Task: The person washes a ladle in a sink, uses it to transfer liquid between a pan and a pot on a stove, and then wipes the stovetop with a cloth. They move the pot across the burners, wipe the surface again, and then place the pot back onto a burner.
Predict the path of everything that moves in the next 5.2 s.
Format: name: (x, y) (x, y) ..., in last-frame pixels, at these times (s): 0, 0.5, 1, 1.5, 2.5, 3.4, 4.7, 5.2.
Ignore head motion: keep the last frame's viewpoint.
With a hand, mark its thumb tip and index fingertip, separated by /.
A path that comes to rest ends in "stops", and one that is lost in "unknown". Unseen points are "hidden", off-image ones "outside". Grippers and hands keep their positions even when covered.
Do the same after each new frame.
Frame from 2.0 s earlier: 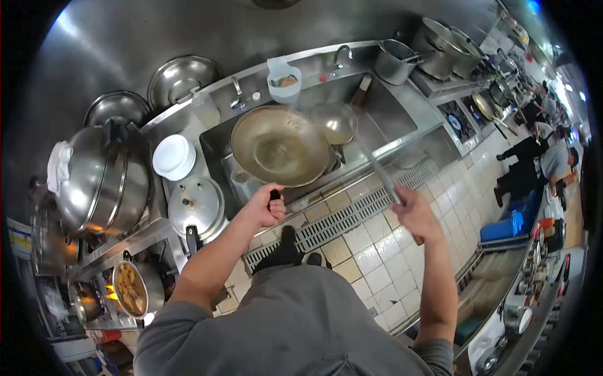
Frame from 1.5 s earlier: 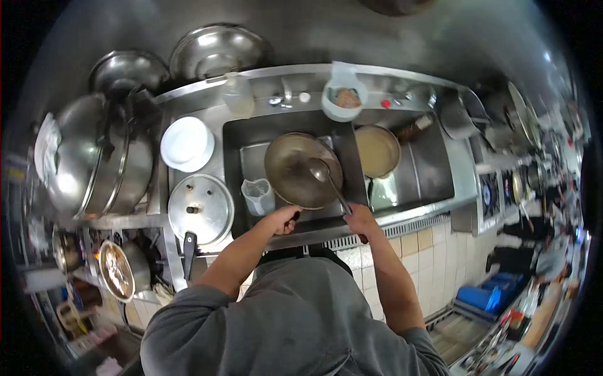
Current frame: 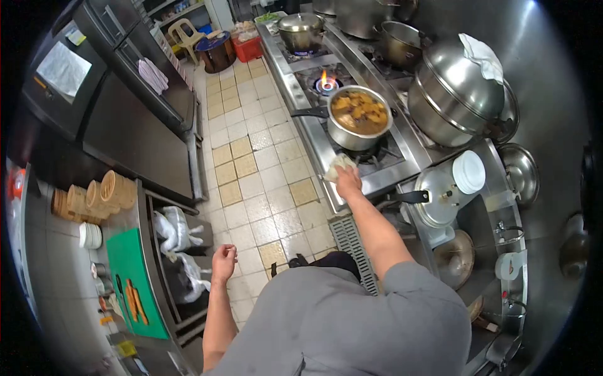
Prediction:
beige wiping cloth: (339, 166) (275, 152) (293, 95) (319, 111) (316, 106) (318, 109) (350, 65) (366, 78)
left hand: (234, 246)/(234, 247) (202, 218)/(203, 221) (188, 149)/(187, 150) (216, 91)/(215, 94) (293, 107)/(294, 109) (290, 103)/(293, 101) (235, 86)/(236, 90) (217, 82)/(216, 86)
right hand: (337, 179)/(338, 165) (278, 154)/(281, 150) (294, 99)/(303, 100) (310, 107)/(324, 113) (304, 109)/(323, 107) (307, 111)/(319, 111) (342, 58)/(342, 61) (369, 76)/(373, 80)

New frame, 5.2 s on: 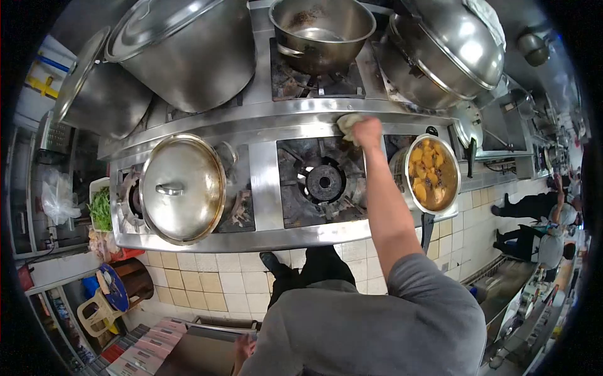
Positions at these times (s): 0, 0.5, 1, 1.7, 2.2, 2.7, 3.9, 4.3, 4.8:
beige wiping cloth: (351, 125) (326, 101) (329, 115) (381, 128) (345, 129) (350, 130) (261, 151) (263, 161) (267, 174)
left hand: (248, 330)/(250, 331) (252, 333)/(254, 330) (252, 330)/(254, 327) (241, 319)/(246, 317) (242, 322)/(241, 317) (247, 325)/(251, 322) (247, 331)/(252, 331) (231, 282)/(219, 269) (237, 266)/(221, 250)
right hand: (356, 120)/(359, 117) (320, 117)/(322, 110) (336, 117)/(337, 115) (369, 127)/(369, 129) (344, 127)/(345, 129) (344, 131)/(346, 128) (264, 167)/(263, 164) (256, 180)/(257, 170) (261, 188)/(263, 178)

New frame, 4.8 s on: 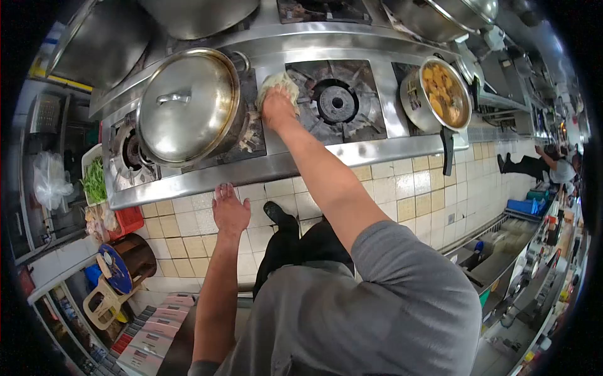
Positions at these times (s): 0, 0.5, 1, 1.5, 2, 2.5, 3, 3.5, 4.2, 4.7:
beige wiping cloth: (278, 91) (283, 126) (365, 151) (384, 148) (389, 155) (458, 169) (446, 216) (426, 204) (412, 210) (421, 217)
left hand: (246, 198)/(227, 182) (247, 193)/(230, 182) (256, 191)/(233, 185) (259, 187)/(235, 187) (249, 194)/(234, 185) (307, 213)/(289, 203) (446, 206)/(445, 204) (423, 213)/(425, 205) (394, 199)/(386, 167) (373, 189)/(371, 171)
right hand: (272, 106)/(273, 96) (278, 139)/(277, 127) (356, 155)/(356, 143) (382, 153)/(378, 143) (395, 158)/(390, 149) (462, 175)/(460, 167) (455, 226)/(449, 210) (425, 208)/(428, 193) (436, 218)/(434, 205) (439, 205)/(420, 206)

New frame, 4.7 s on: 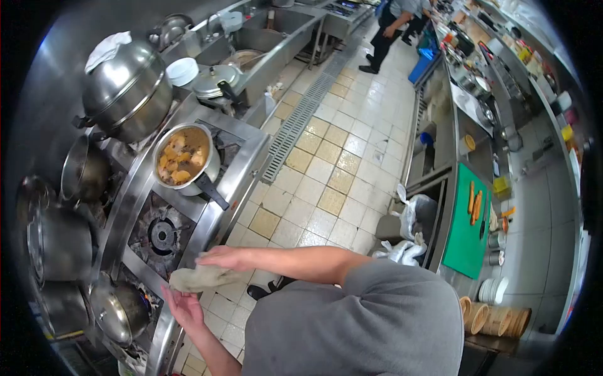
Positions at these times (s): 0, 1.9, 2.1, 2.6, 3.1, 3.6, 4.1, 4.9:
beige wiping cloth: (200, 278) (128, 212) (144, 167) (168, 172) (233, 94) (194, 114) (186, 119) (146, 160)
open pressure cooker pot of soup: (186, 158) (186, 158) (186, 158) (186, 158) (184, 157) (187, 159) (189, 160) (155, 203)
left hand: (173, 287)/(172, 276) (124, 195)/(126, 193) (130, 175)/(132, 169) (164, 181)/(164, 171) (210, 184)/(215, 190) (188, 189)/(195, 201) (188, 191)/(191, 203) (157, 242)/(164, 253)
right hand: (199, 259)/(201, 269) (231, 166)/(233, 163) (218, 165)/(220, 163) (178, 166)/(173, 167) (230, 88)/(225, 89) (188, 108)/(186, 112) (178, 117)/(180, 123) (140, 158)/(142, 163)

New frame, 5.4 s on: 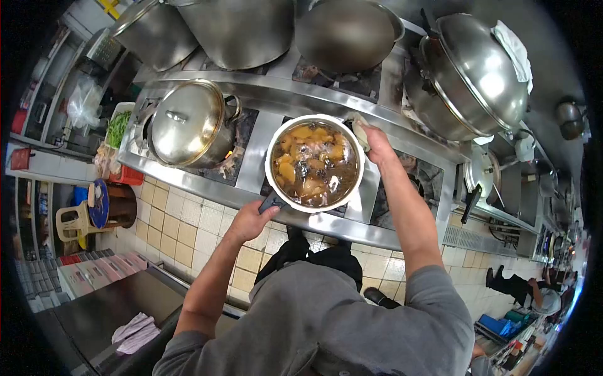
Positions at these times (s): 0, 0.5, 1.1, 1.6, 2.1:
beige wiping cloth: (359, 131) (355, 126) (370, 205) (385, 145) (385, 149)
left hand: (278, 207)/(267, 211) (275, 206)/(266, 210) (241, 203)/(236, 193) (295, 256)/(291, 239) (387, 150)/(385, 136)
right hand: (359, 119)/(353, 123) (356, 117)/(351, 121) (361, 212)/(368, 202) (379, 154)/(378, 144) (436, 248)/(440, 235)

